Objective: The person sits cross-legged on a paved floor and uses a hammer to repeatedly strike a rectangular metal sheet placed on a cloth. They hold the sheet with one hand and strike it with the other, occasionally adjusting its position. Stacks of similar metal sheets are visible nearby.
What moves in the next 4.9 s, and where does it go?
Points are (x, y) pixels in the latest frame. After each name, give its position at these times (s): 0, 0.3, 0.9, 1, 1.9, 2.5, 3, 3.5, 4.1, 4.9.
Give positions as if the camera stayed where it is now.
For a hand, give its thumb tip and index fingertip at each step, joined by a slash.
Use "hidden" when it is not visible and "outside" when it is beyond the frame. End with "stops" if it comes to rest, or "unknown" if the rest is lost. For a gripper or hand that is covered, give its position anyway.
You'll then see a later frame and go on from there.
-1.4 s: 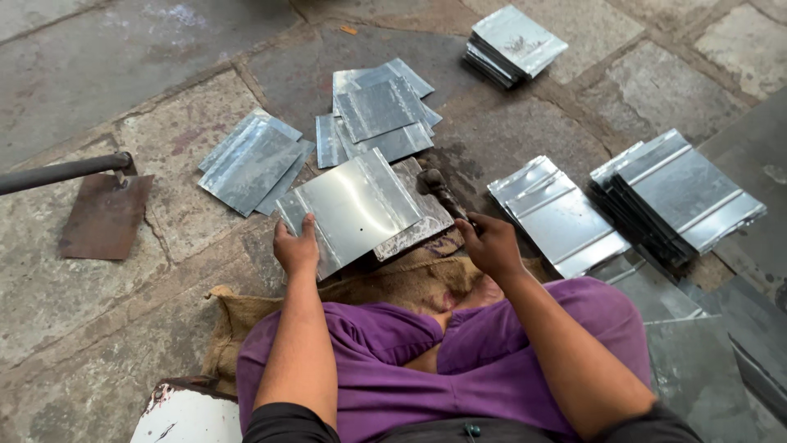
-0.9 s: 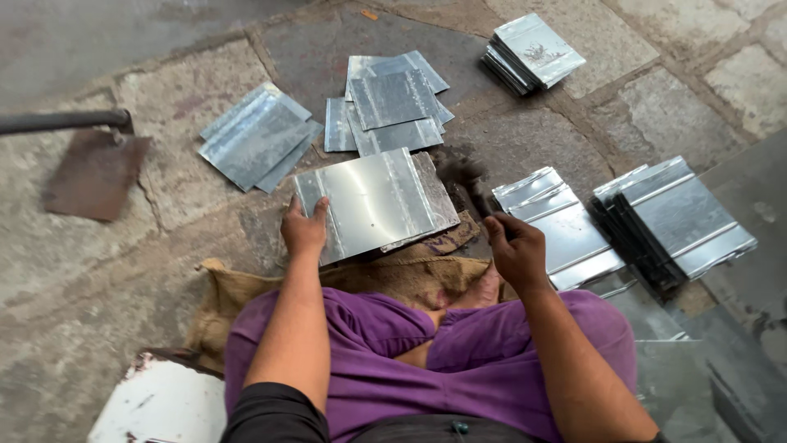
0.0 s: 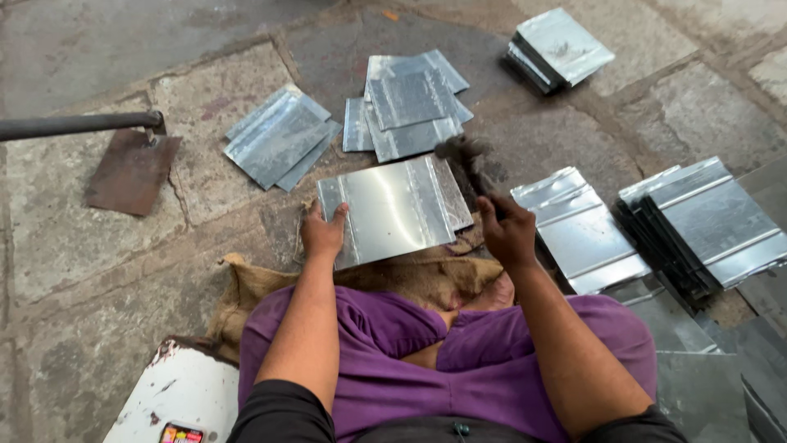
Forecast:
ball-peen hammer: (478, 182) (467, 185) (462, 179) (451, 189) (521, 178) (496, 182) (449, 209) (446, 200) (455, 182) (448, 180)
shiny rectangular metal sheet: (385, 212) (401, 211) (431, 217) (433, 218) (449, 202) (412, 198) (381, 193) (387, 202) (408, 211) (451, 215)
left hand: (347, 203)/(328, 199) (343, 201)/(327, 198) (343, 206)/(326, 202) (342, 206)/(325, 202) (343, 236)/(364, 216) (329, 209)/(323, 206) (348, 204)/(322, 198) (352, 208)/(320, 196) (352, 220)/(314, 194) (347, 225)/(315, 200)
right hand: (481, 199)/(485, 195) (471, 200)/(474, 203) (463, 197)/(460, 201) (457, 204)/(457, 205) (520, 193)/(511, 200) (497, 204)/(496, 203) (462, 227)/(464, 222) (461, 214)/(463, 210) (468, 204)/(464, 202) (448, 199)/(449, 192)

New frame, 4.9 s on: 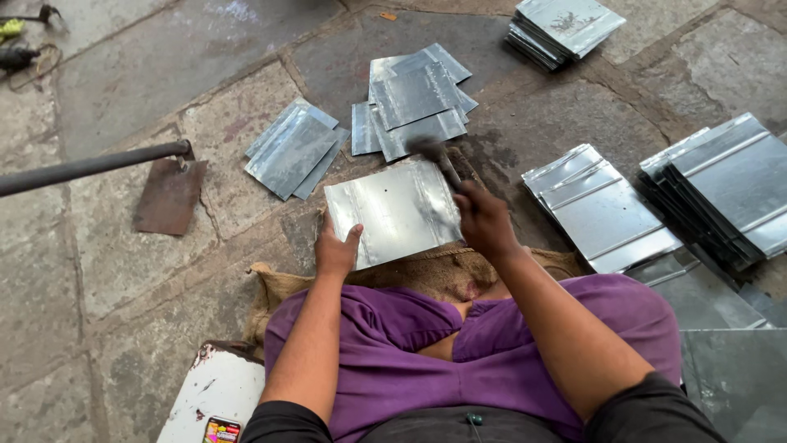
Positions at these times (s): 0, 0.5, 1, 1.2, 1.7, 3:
ball-peen hammer: (450, 174) (495, 164) (469, 185) (470, 202) (475, 207) (481, 218)
shiny rectangular metal sheet: (393, 213) (385, 210) (368, 210) (358, 211) (321, 78) outside
left hand: (362, 227)/(331, 205) (349, 221)/(333, 216) (340, 219)/(327, 219) (329, 215)/(325, 221) (287, 106)/(296, 110) (352, 257)/(338, 241)
right hand: (452, 193)/(454, 185) (498, 188)/(499, 176) (476, 210)/(479, 199) (476, 216)/(481, 213) (475, 225)/(483, 203) outside

